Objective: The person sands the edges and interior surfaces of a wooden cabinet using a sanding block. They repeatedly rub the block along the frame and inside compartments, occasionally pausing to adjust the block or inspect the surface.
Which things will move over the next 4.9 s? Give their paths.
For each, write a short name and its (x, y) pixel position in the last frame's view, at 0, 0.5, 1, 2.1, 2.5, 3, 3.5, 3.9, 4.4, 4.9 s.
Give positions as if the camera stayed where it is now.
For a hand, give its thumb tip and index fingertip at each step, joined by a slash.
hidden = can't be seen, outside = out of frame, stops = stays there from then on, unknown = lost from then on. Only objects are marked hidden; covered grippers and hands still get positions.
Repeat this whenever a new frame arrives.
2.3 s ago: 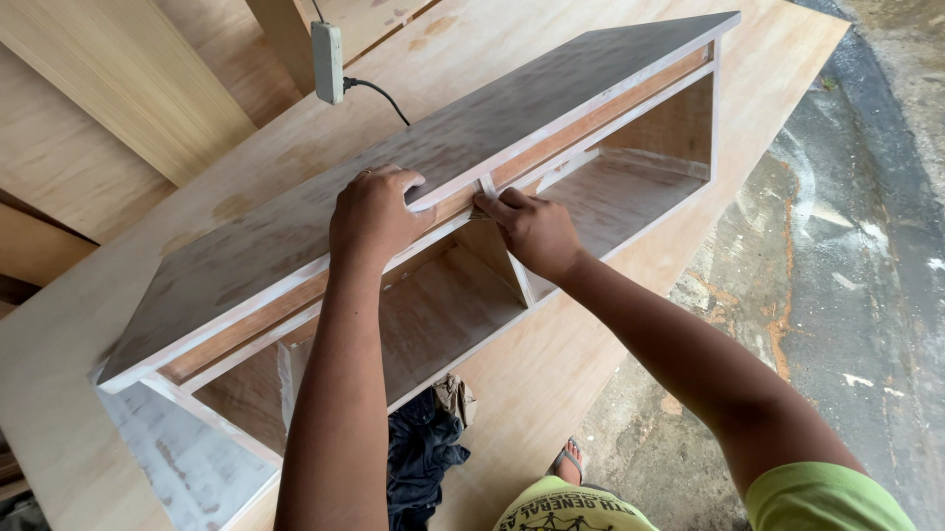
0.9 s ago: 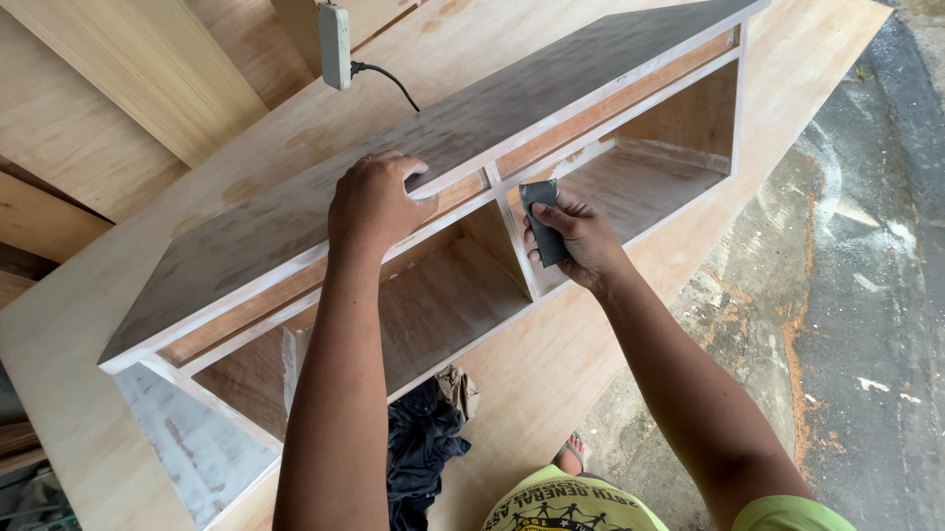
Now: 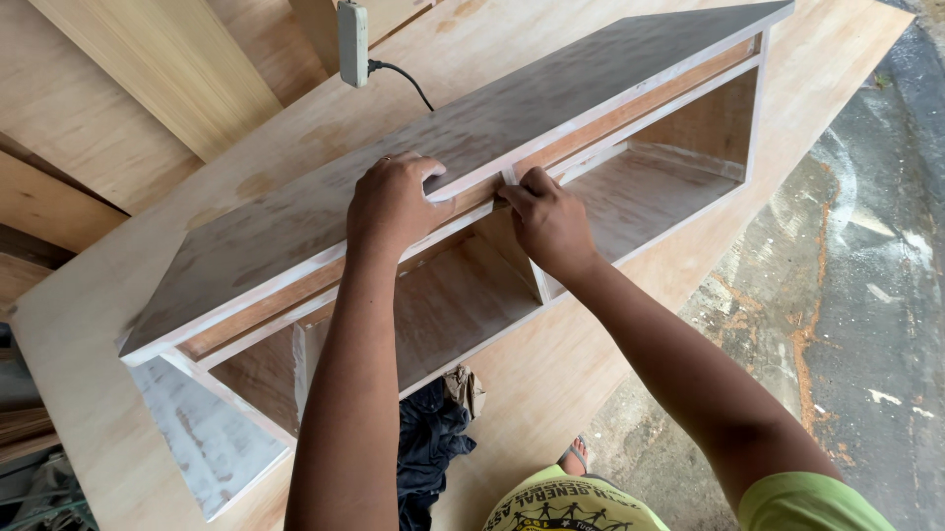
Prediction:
folded dark sandpaper: (502, 193) (502, 193) (474, 214) (530, 175) (556, 159) (569, 147) (573, 144) (558, 154) (572, 143) (582, 151)
white-primed wooden cabinet: (475, 221) (478, 224) (478, 225) (490, 223) (498, 210) (508, 203) (512, 198) (513, 201) (506, 204) (515, 204)
left hand: (451, 198)/(442, 174) (453, 199)/(445, 178) (446, 191)/(443, 184) (447, 174)/(432, 182) (421, 159)/(415, 169) (417, 158)/(412, 172) (457, 125)/(450, 153) (454, 128)/(449, 152) (445, 130)/(443, 154) (456, 131)/(450, 156)
right hand: (520, 202)/(507, 198) (516, 206)/(504, 200) (477, 226)/(478, 223) (547, 168)/(531, 170) (556, 158)/(554, 157) (585, 154)/(570, 154) (594, 146)/(572, 151) (569, 154)/(552, 162) (587, 145)/(566, 149) (595, 150)/(577, 153)

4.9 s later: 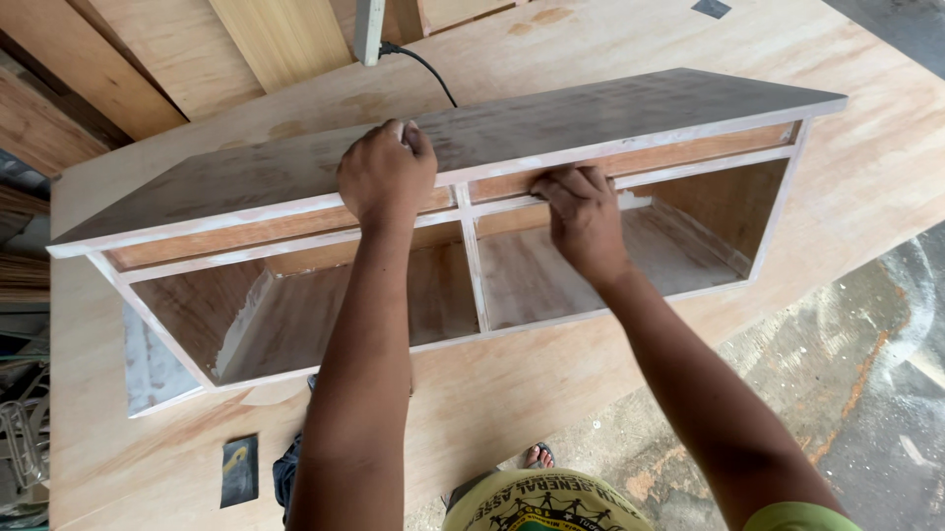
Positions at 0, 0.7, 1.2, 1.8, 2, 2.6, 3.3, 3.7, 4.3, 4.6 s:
folded dark sandpaper: (539, 189) (518, 191) (543, 176) (716, 131) (658, 150) (748, 124) (631, 143) (549, 164) (688, 139) (512, 173)
white-primed wooden cabinet: (458, 221) (458, 208) (454, 206) (460, 200) (468, 191) (460, 197) (456, 200) stops
left hand: (411, 131)/(405, 155) (403, 116)/(397, 139) (402, 106)/(397, 132) (559, 93)/(536, 118) (559, 91)/(538, 113) (563, 93)/(535, 115) (498, 123)/(469, 132) (500, 114)/(461, 143) (501, 127)/(470, 137) (498, 124)/(468, 134)
right hand: (552, 192)/(534, 189) (537, 190)/(505, 185) (562, 174)/(539, 169) (728, 138)/(710, 125) (673, 152)/(654, 143) (759, 131)/(740, 117) (651, 150)/(630, 134) (569, 173)/(543, 154) (702, 161)/(695, 129) (533, 195)/(515, 172)

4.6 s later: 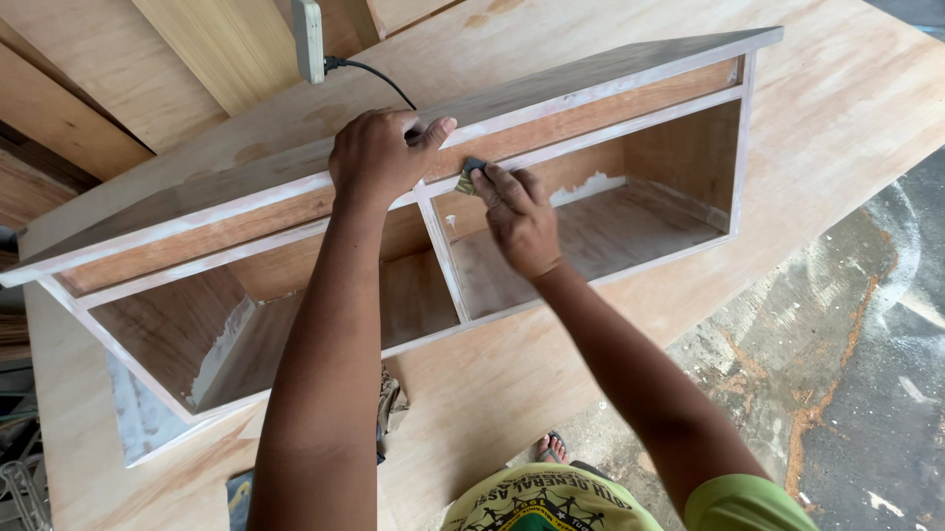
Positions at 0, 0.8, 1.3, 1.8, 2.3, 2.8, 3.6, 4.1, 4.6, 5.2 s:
folded dark sandpaper: (471, 176) (620, 125) (501, 170) (554, 145) (619, 109) (647, 104) (514, 144) (344, 189) (339, 187) (374, 184)
white-primed wooden cabinet: (418, 214) (420, 214) (419, 213) (418, 204) (418, 201) (419, 205) (415, 212) (390, 212) (357, 226) (368, 221)
left hand: (448, 128)/(421, 142) (449, 127)/(423, 142) (446, 124)/(420, 136) (443, 115)/(417, 130) (440, 113)/(416, 130) (441, 111)/(417, 130) (241, 184)/(232, 180) (167, 203)/(156, 196) (162, 198)/(148, 203) (162, 213)/(152, 204)
right hand: (496, 195)/(473, 174) (633, 148)/(621, 126) (516, 194)/(507, 166) (564, 173)/(556, 141) (632, 145)/(624, 108) (657, 141)/(647, 105) (534, 176)/(518, 141) (357, 223)/(338, 186) (340, 216)/(342, 189) (393, 212)/(373, 184)

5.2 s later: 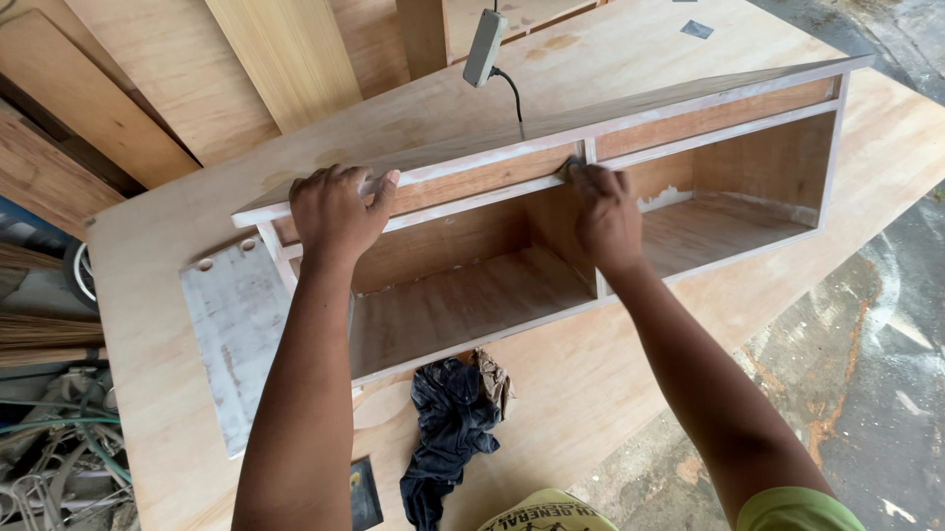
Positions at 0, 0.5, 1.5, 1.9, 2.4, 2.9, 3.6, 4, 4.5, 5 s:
folded dark sandpaper: (570, 170) (564, 178) (609, 199) (609, 205) (620, 221) (601, 210) (589, 164) stops
right hand: (583, 195)/(570, 169) (578, 188)/(562, 181) (595, 205)/(601, 189) (602, 194)/(604, 189) (603, 216)/(599, 197) (600, 218)/(601, 207) (609, 183)/(585, 169) (600, 171)/(587, 164) (601, 172)/(582, 171) (598, 175)/(583, 173)

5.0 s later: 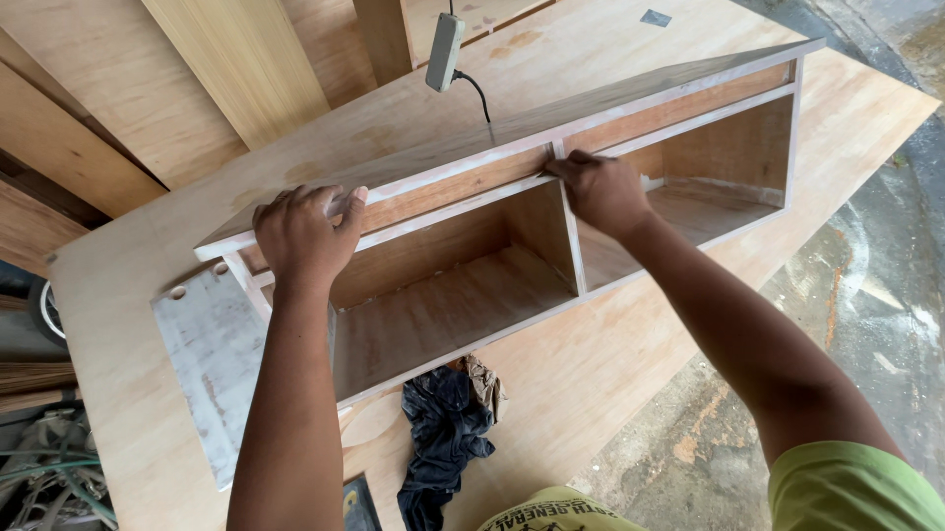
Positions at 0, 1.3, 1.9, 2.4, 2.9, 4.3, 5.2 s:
folded dark sandpaper: (552, 165) (540, 176) (547, 178) (550, 180) (549, 179) (539, 187) (536, 193)
left hand: (358, 197)/(338, 191) (476, 167)/(451, 164) (481, 162)/(457, 152) (482, 163)/(459, 153) (483, 163)/(461, 149) (485, 170)/(463, 154) (487, 173)/(463, 156)
right hand: (567, 173)/(552, 173) (559, 188)/(549, 167) (567, 180)/(552, 170) (566, 186)/(554, 172) (565, 188)/(551, 169) (554, 192)/(533, 177) (540, 209)/(536, 184)

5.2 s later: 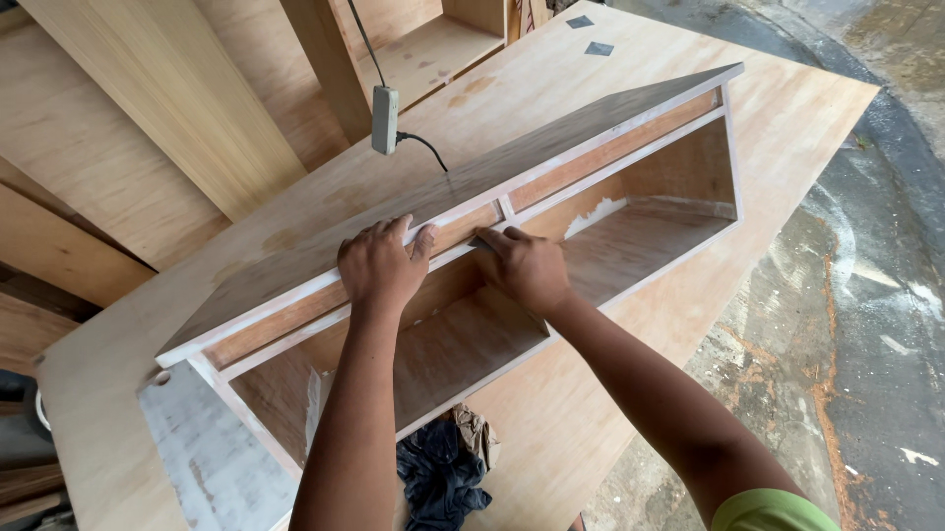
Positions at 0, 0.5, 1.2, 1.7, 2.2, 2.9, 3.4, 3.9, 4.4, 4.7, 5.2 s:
folded dark sandpaper: (481, 242) (486, 243) (500, 227) (494, 235) (500, 239) (515, 233) (509, 234) (495, 241) (501, 237) (495, 235) (497, 221)
left hand: (429, 232)/(407, 218) (431, 233)/(408, 220) (425, 235)/(408, 224) (427, 236)/(407, 224) (432, 239)/(412, 227) (434, 241)/(413, 229) (431, 240)/(410, 227) (433, 240)/(412, 225) (431, 247)/(407, 235) (399, 250)/(400, 234) (339, 283)/(328, 260)
right hand: (487, 257)/(481, 233) (508, 253)/(484, 234) (519, 236)/(503, 226) (508, 238)/(498, 233) (511, 242)/(502, 236) (528, 236)/(517, 229) (522, 237)/(507, 229) (512, 251)/(495, 238) (516, 249)/(499, 233) (514, 249)/(497, 234) (517, 234)/(501, 225)

